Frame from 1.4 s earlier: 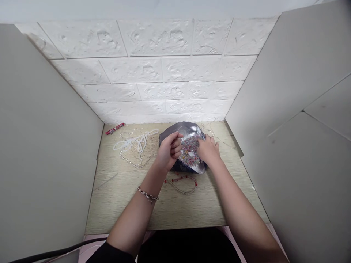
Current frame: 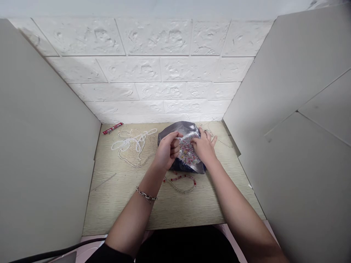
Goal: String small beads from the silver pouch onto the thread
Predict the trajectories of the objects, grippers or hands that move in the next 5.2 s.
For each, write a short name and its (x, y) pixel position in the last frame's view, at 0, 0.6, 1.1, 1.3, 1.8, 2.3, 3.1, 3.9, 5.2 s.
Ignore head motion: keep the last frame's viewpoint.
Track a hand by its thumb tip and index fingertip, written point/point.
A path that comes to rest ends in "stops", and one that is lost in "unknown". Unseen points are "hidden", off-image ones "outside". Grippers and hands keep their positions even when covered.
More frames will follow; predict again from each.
small red bead: hidden hidden (186, 136) (189, 134) (191, 138) stops
thin clear beading thread: (181, 137) (180, 134) (184, 137) (187, 135) (189, 139) stops
left hand: (179, 133)/(180, 137) (178, 133)/(181, 135) (185, 136)/(189, 138) (188, 137)/(192, 136) (188, 140)/(192, 143) (192, 139)/(196, 141) (192, 143)/(196, 143) (191, 144)/(195, 146) (190, 142)/(192, 148)
right hand: (193, 143)/(191, 144) (194, 143)/(191, 144) (199, 134)/(194, 139) (199, 133)/(194, 138) (194, 137)/(193, 135) (196, 138)/(196, 135) (196, 139)/(196, 135) (195, 140)/(196, 136) (194, 141)/(195, 138)

